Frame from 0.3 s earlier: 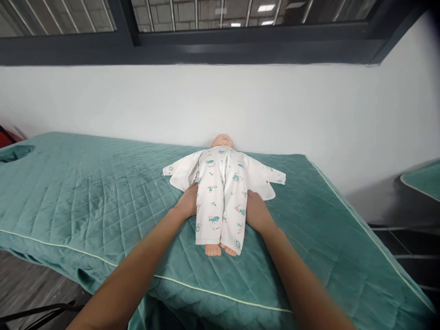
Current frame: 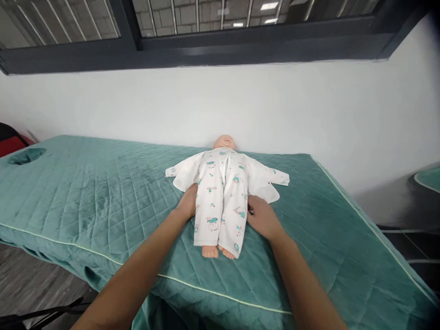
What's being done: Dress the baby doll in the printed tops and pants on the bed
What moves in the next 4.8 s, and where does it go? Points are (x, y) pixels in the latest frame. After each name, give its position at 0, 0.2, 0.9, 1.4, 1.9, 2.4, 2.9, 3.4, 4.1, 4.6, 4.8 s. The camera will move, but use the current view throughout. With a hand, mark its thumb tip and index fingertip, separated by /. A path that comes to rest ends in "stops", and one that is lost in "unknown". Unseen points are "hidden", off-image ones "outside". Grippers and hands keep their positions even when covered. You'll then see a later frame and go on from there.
left hand: (209, 193)/(209, 188) (205, 195)/(206, 196) (186, 190)/(189, 190) (180, 184)/(175, 182) (183, 170)/(182, 177) (205, 146)/(208, 153) (221, 149)/(222, 152) (223, 150)/(219, 151) (222, 149)/(222, 148) stops
right hand: (245, 207)/(247, 211) (244, 204)/(244, 209) (267, 194)/(268, 192) (267, 188)/(270, 193) (232, 193)/(233, 197) (238, 154)/(235, 156) (230, 152)/(227, 152) (227, 152)/(223, 148) stops

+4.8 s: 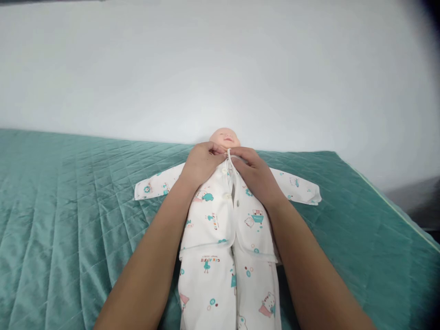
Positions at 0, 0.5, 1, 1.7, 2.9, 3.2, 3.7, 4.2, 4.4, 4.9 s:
left hand: (228, 154)/(226, 155) (229, 150)/(226, 156) (224, 160)/(228, 151) (221, 157)/(231, 156) (217, 155)/(226, 158) (219, 154)/(231, 155) (215, 154)/(231, 155) (214, 155)/(229, 156) (215, 153)/(231, 154) (217, 150)/(229, 150)
right hand: (232, 159)/(226, 153) (231, 162)/(228, 153) (229, 163)/(229, 158) (235, 157)/(231, 158) (234, 156)/(228, 159) (234, 155)/(228, 158) (234, 155)/(226, 157) (238, 152)/(231, 160) (235, 155)/(227, 160) (232, 159)/(221, 155)

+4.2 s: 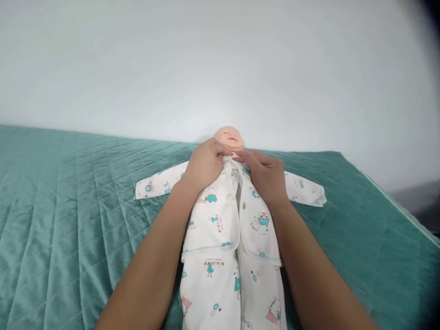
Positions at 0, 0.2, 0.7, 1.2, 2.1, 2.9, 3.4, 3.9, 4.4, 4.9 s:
left hand: (217, 154)/(233, 155) (219, 152)/(234, 153) (221, 149)/(233, 150) (223, 161)/(240, 157) (223, 159)/(237, 156) (222, 158)/(235, 151) (227, 161)/(229, 164) (237, 172)/(229, 178) (240, 172)/(235, 174) (240, 171)/(233, 169)
right hand: (243, 152)/(235, 159) (240, 154)/(231, 160) (236, 159)/(225, 155) (241, 170)/(231, 160) (241, 167)/(231, 160) (242, 166)/(233, 158) (233, 177)/(249, 187) (242, 172)/(249, 182) (242, 172)/(241, 175) (239, 175)/(239, 173)

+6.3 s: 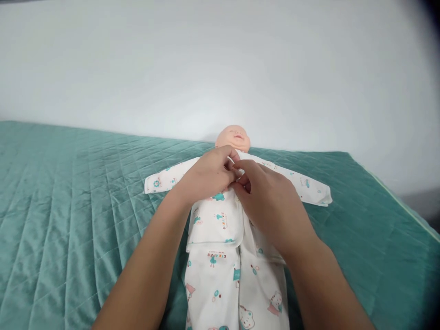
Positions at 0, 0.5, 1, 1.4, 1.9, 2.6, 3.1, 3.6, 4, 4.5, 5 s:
left hand: (236, 178)/(238, 171) (239, 175)/(236, 168) (239, 174)/(233, 180) (243, 202)/(238, 199) (242, 209)/(237, 210) (244, 206)/(238, 205) (244, 206)/(239, 205) (243, 206)/(234, 200) (239, 207)/(238, 200) (236, 205)/(240, 199) (227, 204)/(236, 212)
right hand: (243, 180)/(233, 173) (246, 184)/(236, 174) (248, 191)/(259, 196) (251, 197)/(277, 210) (244, 204)/(260, 223) (248, 209)/(250, 204) (244, 212)/(245, 203) (238, 217)/(238, 198) (237, 220)/(234, 196) (244, 207)/(241, 194) (250, 203)/(244, 197)

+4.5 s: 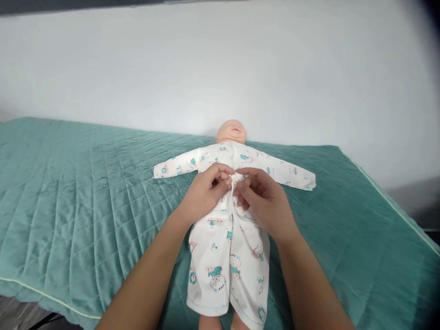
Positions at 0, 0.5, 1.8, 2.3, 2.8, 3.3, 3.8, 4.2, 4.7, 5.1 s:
left hand: (231, 181)/(234, 177) (225, 182)/(232, 188) (228, 176)/(238, 159) (227, 174)/(234, 157) (213, 162)/(217, 151) (216, 161)/(220, 150) (192, 169)/(194, 155) (159, 177)/(161, 162) (151, 167)/(155, 155) (153, 174)/(159, 162)
right hand: (237, 182)/(236, 173) (242, 179)/(237, 175) (239, 178)/(235, 163) (237, 175)/(234, 160) (243, 170)/(244, 155) (230, 156)/(225, 144) (252, 169)/(249, 152) (267, 228)/(265, 197) (297, 180)/(304, 172) (298, 183)/(309, 172)

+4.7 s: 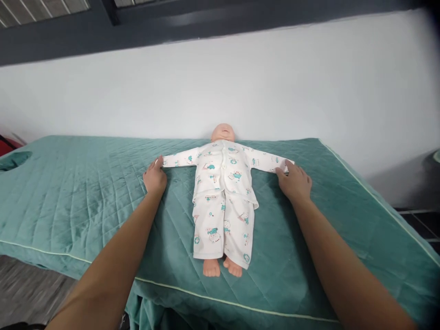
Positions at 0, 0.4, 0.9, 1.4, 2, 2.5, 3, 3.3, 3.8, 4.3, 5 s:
left hand: (159, 166)/(162, 156) (161, 172)/(165, 163) (162, 175)/(163, 166) stops
right hand: (279, 167)/(286, 161) (281, 170)/(290, 160) (251, 199)/(248, 183) (253, 242)/(251, 225) (224, 255)/(218, 246) (218, 249)/(218, 251) (218, 255)/(219, 257) (220, 255)/(221, 253) (222, 260)/(219, 262) (230, 270)/(232, 250) (240, 261)/(238, 254)

